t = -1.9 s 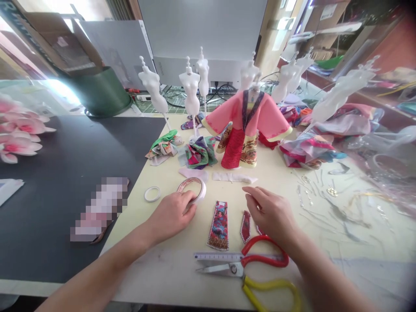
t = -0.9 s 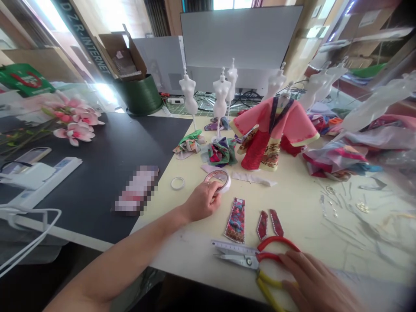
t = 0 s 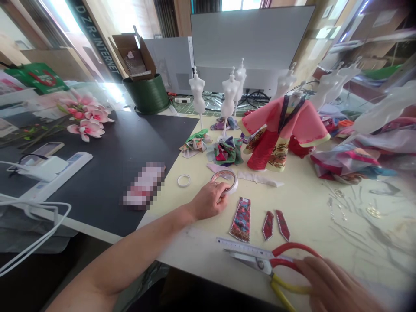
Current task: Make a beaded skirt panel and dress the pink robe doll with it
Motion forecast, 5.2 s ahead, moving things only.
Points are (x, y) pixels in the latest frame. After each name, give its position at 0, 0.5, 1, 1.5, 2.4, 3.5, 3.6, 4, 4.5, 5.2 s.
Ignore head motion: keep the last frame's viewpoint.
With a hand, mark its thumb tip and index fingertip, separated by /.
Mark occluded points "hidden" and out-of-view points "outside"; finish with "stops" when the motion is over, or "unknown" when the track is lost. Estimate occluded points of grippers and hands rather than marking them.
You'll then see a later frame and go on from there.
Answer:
large white double-sided tape roll: (224, 182) (229, 180) (243, 186) (242, 190) (237, 190) (224, 185) (222, 183) (217, 180) stops
scissors with red and yellow handles: (270, 267) (275, 225) (279, 184) (275, 187) (277, 196) (262, 202) (259, 203) (254, 205) stops
left hand: (224, 196)/(230, 192) (231, 192)/(234, 188) (249, 200)/(251, 193) (247, 205)/(252, 197) (244, 204)/(250, 196) (234, 180)/(230, 184) (231, 179)/(228, 184) stops

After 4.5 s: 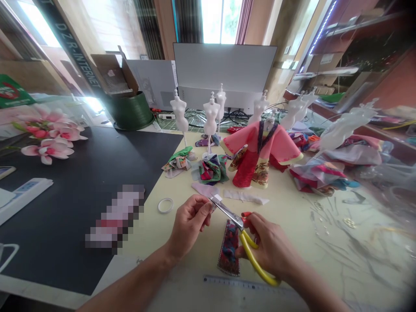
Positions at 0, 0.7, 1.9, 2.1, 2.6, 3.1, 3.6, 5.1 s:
right hand: (241, 243)/(244, 229) (239, 242)/(246, 233) (241, 241)/(242, 225) (241, 239)/(241, 226) (241, 240)/(242, 229) (241, 239)/(242, 230) (242, 240)/(243, 230) (243, 241)/(251, 243)

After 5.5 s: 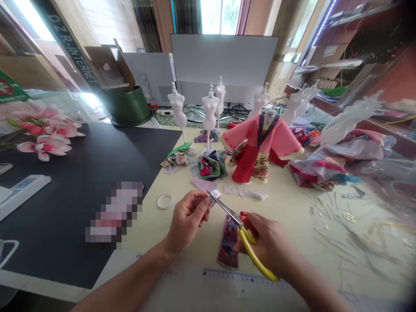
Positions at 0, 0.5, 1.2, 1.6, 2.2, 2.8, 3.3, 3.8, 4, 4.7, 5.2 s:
large white double-sided tape roll: (198, 206) (198, 206) (194, 202) (189, 209) stops
scissors with red and yellow handles: (241, 225) (242, 225) (253, 213) (260, 230) (282, 286) (290, 297) outside (300, 232) (285, 216) (275, 214) (286, 218)
small cut piece of white tape: hidden (215, 194) (228, 180) (230, 198) (237, 266) (245, 277) (248, 272) (248, 254) (248, 248) (249, 230) (251, 227)
left hand: (210, 198)/(208, 202) (210, 199)/(208, 203) (199, 208)/(198, 189) (201, 222)/(207, 208) (237, 260)/(237, 266) (243, 273)/(242, 282) (245, 266)/(242, 277) (245, 238)/(252, 237) (239, 234)/(245, 233) (240, 234)/(247, 232) (241, 227)/(246, 221)
right hand: (243, 235)/(250, 236) (239, 232)/(251, 236) (245, 221)/(260, 221) (256, 239)/(265, 228) (281, 306)/(290, 277) outside/(298, 290) outside (270, 246)/(275, 243) (256, 230)/(263, 227) (249, 229)/(255, 224) (254, 226)/(263, 225)

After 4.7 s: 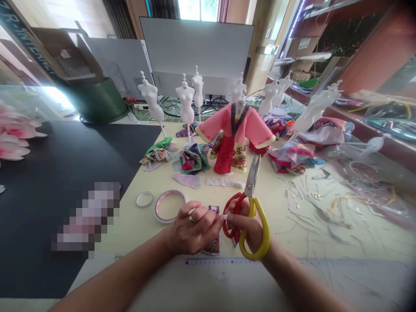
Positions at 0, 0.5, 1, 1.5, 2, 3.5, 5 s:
scissors with red and yellow handles: (249, 199) (257, 201) (254, 203) (253, 205) (253, 205) (259, 210) (229, 221)
small cut piece of white tape: (225, 217) (227, 214) (225, 216) (224, 218) hidden (228, 221) (193, 190)
left hand: (216, 222)/(223, 219) (217, 215)/(221, 208) (222, 216)/(223, 218) (222, 216)/(220, 223) (212, 218)/(218, 217) (222, 218)/(222, 219) (191, 187)/(190, 190)
right hand: (225, 216)/(232, 211) (229, 213)/(238, 211) (227, 215)/(233, 213) (225, 217)/(230, 214) (227, 218)/(232, 216) (232, 215)/(238, 214) (219, 234)/(227, 218)

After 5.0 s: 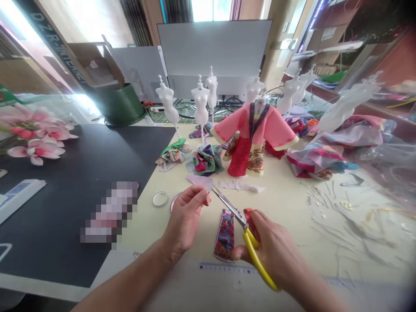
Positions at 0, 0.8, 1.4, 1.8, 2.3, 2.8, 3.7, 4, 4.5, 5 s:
scissors with red and yellow handles: (246, 227) (243, 231) (243, 230) (243, 230) (242, 230) (243, 229) (260, 228) (268, 273) (267, 294) (262, 290)
small cut piece of white tape: (210, 193) (211, 193) (211, 192) (211, 192) (211, 192) (211, 190) (209, 192) (213, 195) (220, 201) (225, 207)
left hand: (208, 190)/(206, 193) (209, 193)/(208, 193) (209, 193)/(209, 194) (209, 192)/(209, 194) (209, 192)/(209, 194) (209, 193)/(210, 195) (207, 189)/(207, 193) (212, 194)/(212, 197) (220, 200)/(220, 204) (226, 206)/(225, 210)
right hand: (235, 241)/(244, 224) (228, 243)/(244, 237) (229, 243)/(245, 239) (231, 242)/(247, 241) (231, 241)/(250, 243) (232, 239)/(249, 241) (252, 234)/(262, 226) (272, 281)/(277, 266) (286, 311)/(276, 278) outside/(273, 276)

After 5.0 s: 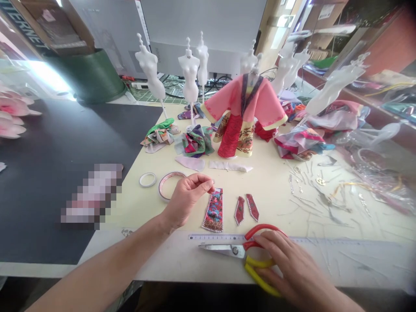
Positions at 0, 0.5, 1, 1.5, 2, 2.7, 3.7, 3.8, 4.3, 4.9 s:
small cut piece of white tape: (214, 182) (224, 192) (232, 207) (231, 210) (230, 209) (250, 196) (249, 189) (249, 190) (239, 195) (237, 197)
left hand: (215, 181)/(214, 186) (225, 192)/(225, 197) (233, 210)/(231, 215) (228, 210)/(229, 217) (226, 210)/(227, 215) (238, 217)/(244, 209) (242, 225)/(242, 207) (242, 226)/(241, 207) (239, 227)/(240, 206) (236, 224)/(238, 207)
right hand: (262, 267)/(254, 240) (264, 251)/(252, 240) (242, 209)/(234, 207) (238, 211)/(235, 215) (236, 212)/(235, 220) (256, 204)/(255, 207) (252, 192)/(247, 191) (253, 192)/(248, 192) (248, 200)/(240, 199) (244, 197)/(238, 201)

